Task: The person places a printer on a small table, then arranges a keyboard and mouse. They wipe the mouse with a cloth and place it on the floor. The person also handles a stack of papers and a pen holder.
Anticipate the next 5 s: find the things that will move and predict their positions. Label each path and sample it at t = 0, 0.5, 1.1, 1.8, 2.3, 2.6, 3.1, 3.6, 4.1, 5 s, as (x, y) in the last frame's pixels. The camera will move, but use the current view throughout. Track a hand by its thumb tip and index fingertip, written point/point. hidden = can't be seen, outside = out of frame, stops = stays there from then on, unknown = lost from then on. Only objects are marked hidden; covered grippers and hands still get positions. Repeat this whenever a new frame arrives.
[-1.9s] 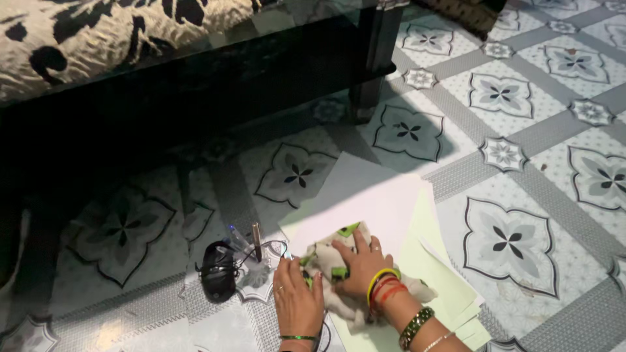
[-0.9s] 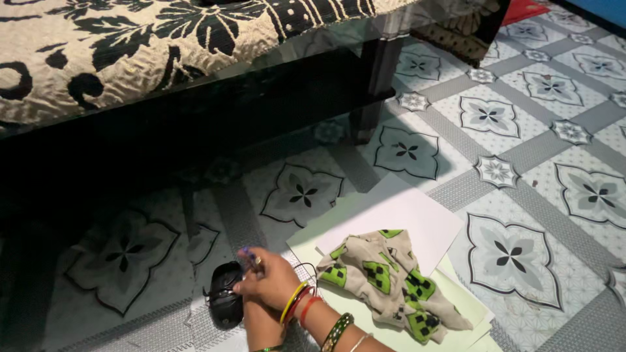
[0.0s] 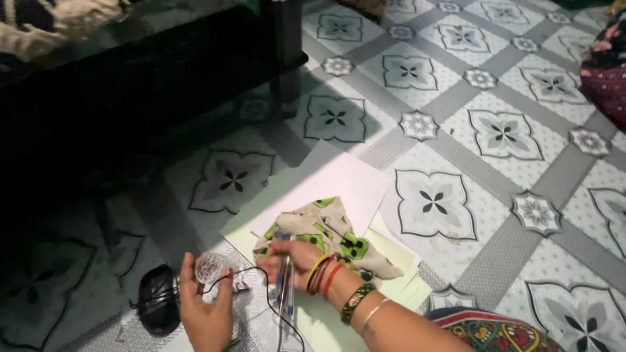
beige cloth with green and black print: (328, 235) (328, 235) (328, 235) (328, 235) (328, 235) (328, 235) (342, 214) (329, 190) (261, 215) (269, 224)
black wired computer mouse: (158, 299) (158, 299) (158, 299) (174, 284) (215, 294) (221, 289) (205, 304) stops
clear cut-glass pen holder: (211, 269) (234, 276) (246, 281) (269, 255) (261, 258) (256, 260) (248, 264) (238, 245) hidden hidden
bunch of pens: (285, 274) (295, 258) (315, 250) stops
left hand: (227, 277)/(191, 255) (247, 285)/(220, 255) (261, 293)/(228, 258) (197, 293)/(150, 276) (252, 304)/(214, 277) (254, 295)/(224, 264) (265, 273)/(234, 245) (235, 243)/(232, 238) (205, 211)/(219, 212) (207, 209)/(219, 192)
right hand: (273, 244)/(269, 254) (277, 244)/(283, 239) (249, 279)/(254, 262) (255, 264)/(264, 241) (248, 273)/(243, 243) (245, 275)/(241, 239) (329, 225)/(349, 190) (328, 175)/(333, 175) (249, 269)/(248, 232) (247, 267)/(244, 217)

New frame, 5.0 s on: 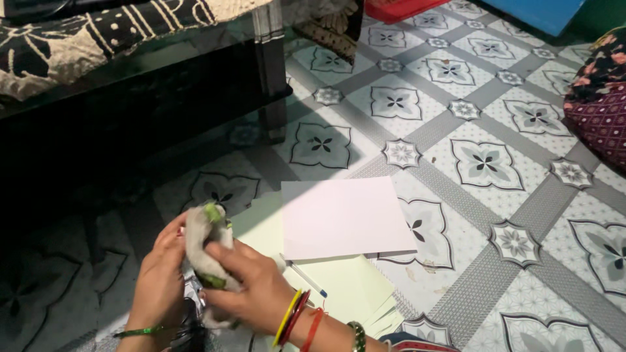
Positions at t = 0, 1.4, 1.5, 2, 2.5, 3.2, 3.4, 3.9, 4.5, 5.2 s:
beige cloth with green and black print: (210, 254) (181, 294) (204, 314) (205, 302) (202, 271) (200, 271) (219, 268) (216, 275) (221, 274) (205, 280)
clear cut-glass pen holder: hidden hidden (201, 297) (212, 291) (216, 289) (221, 286) (222, 285) hidden hidden (211, 281)
left hand: (179, 236)/(194, 219) (184, 296)/(197, 278) (186, 294)/(203, 282) (194, 285)/(208, 273) (208, 278)/(214, 268) (213, 269)/(222, 265) (212, 271)/(221, 267) (215, 264)/(224, 261) (217, 264)/(223, 257) (198, 279)/(207, 262)
right hand: (208, 294)/(209, 245) (209, 320)/(186, 277) (203, 294)/(196, 273) (213, 286)/(204, 276) (222, 293)/(215, 272) (226, 290)/(214, 283) (223, 284)/(223, 265) (218, 281)/(224, 261) (226, 282)/(222, 260) (209, 299)/(208, 265)

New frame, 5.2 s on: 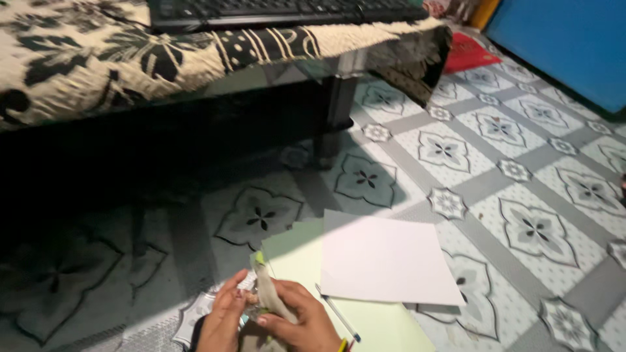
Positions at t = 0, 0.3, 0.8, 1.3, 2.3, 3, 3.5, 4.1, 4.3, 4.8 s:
beige cloth with green and black print: (269, 303) (268, 319) (264, 311) (275, 340) (281, 349) (272, 303) (284, 348) (293, 301) (281, 300) outside
clear cut-glass pen holder: (250, 298) (246, 308) (244, 302) (242, 295) (256, 312) (253, 301) (244, 286) (248, 289) (251, 306) (266, 313)
left hand: (239, 294)/(250, 278) (231, 297)/(248, 301) (235, 299)/(247, 296) (251, 297)/(239, 276) (233, 295)/(253, 282) (240, 297)/(255, 281) (237, 293)/(233, 269) (260, 309)/(241, 264) (261, 324)/(255, 279) (280, 326)/(268, 273)
right hand: (261, 322)/(262, 285) (262, 329)/(262, 287) (260, 332)/(259, 291) (268, 313)/(261, 296) (272, 314)/(263, 292) (273, 313)/(270, 288) (282, 303)/(261, 301) (300, 307)/(286, 285) (298, 339)/(269, 303) (293, 327)/(282, 310)

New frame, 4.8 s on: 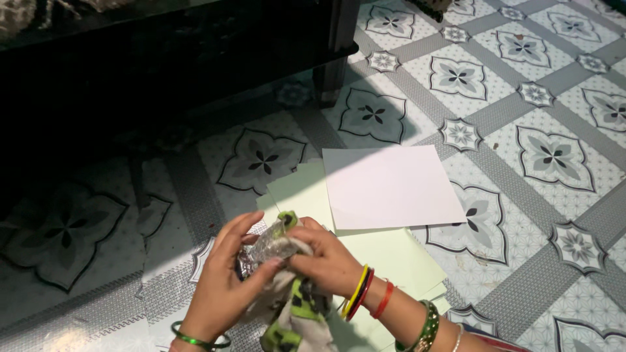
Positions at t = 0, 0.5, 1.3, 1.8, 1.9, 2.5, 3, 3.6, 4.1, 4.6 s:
beige cloth with green and black print: (293, 293) (289, 298) (285, 279) (280, 271) (274, 256) (271, 266) (296, 334) (252, 333) (284, 348) (301, 287)
clear cut-glass pen holder: (262, 252) (265, 251) (257, 238) (258, 243) (256, 247) (244, 242) (241, 245) (223, 246) (236, 254) (191, 269)
left hand: (278, 264)/(261, 213) (255, 248)/(257, 231) (244, 233)/(247, 224) (248, 247)/(252, 227) (249, 246)/(250, 229) (237, 240)/(242, 228) (227, 248)/(241, 230) (210, 250)/(227, 242) (225, 255)/(234, 249) (167, 257)/(188, 257)
right hand: (293, 265)/(281, 250) (289, 276)/(269, 250) (282, 272)/(267, 247) (272, 288)/(264, 255) (273, 293)/(267, 265) (265, 289)/(257, 259) (262, 284)/(259, 264) (233, 298)/(221, 279) (252, 288)/(243, 262) (284, 262)/(275, 247)

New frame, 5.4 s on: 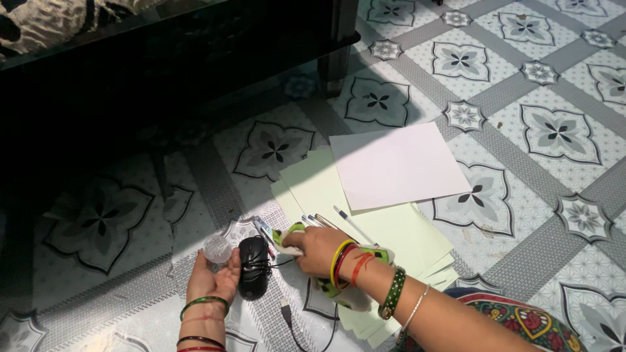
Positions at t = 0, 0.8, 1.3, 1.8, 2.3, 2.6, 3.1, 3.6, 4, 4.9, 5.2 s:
beige cloth with green and black print: (318, 264) (324, 276) (325, 273) (329, 276) (326, 281) (333, 270) (375, 287) stops
black wired computer mouse: (253, 267) (253, 267) (253, 267) (253, 267) (254, 257) (259, 250) (268, 218) (290, 220) (287, 191) (280, 200) (303, 182)
left hand: (202, 250)/(218, 247) (227, 252)/(203, 250) (232, 252)/(224, 224) (233, 250)/(214, 240) (273, 268)/(244, 246) (273, 263)/(243, 235) (241, 221)/(271, 208) (246, 216)/(252, 231) (281, 247)/(236, 209) (260, 226)/(273, 221) (280, 229)/(290, 239)
right hand: (301, 259)/(285, 243) (289, 271)/(270, 249) (282, 295)/(254, 269) (288, 298)/(263, 270) (295, 268)/(278, 243) (310, 242)/(306, 222) (287, 260)/(279, 200) (297, 210)/(300, 197) (317, 168)/(295, 190) (284, 188)/(273, 208) (298, 183)/(294, 189)

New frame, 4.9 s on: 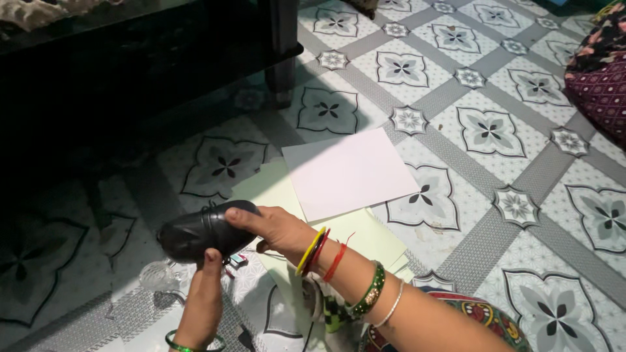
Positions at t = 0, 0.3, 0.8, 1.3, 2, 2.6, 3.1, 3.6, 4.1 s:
black wired computer mouse: (207, 233) (243, 206) (250, 208) (256, 234) (241, 207) (239, 208) (263, 203) (244, 267) (229, 255)
left hand: (215, 250)/(232, 241) (238, 250)/(250, 259) (256, 261)/(220, 224) (201, 247)/(215, 248) (255, 244)/(234, 264) (195, 230)/(213, 219) (200, 249)/(212, 274) (209, 234)/(233, 223) (195, 240)/(246, 232)
right hand: (235, 209)/(227, 229) (251, 201)/(249, 207) (275, 170)/(262, 196) (268, 187)/(262, 207) (258, 192)/(255, 198) (271, 173)/(255, 193) (273, 177)/(274, 192) (243, 240)/(244, 244) (327, 298)/(320, 258)

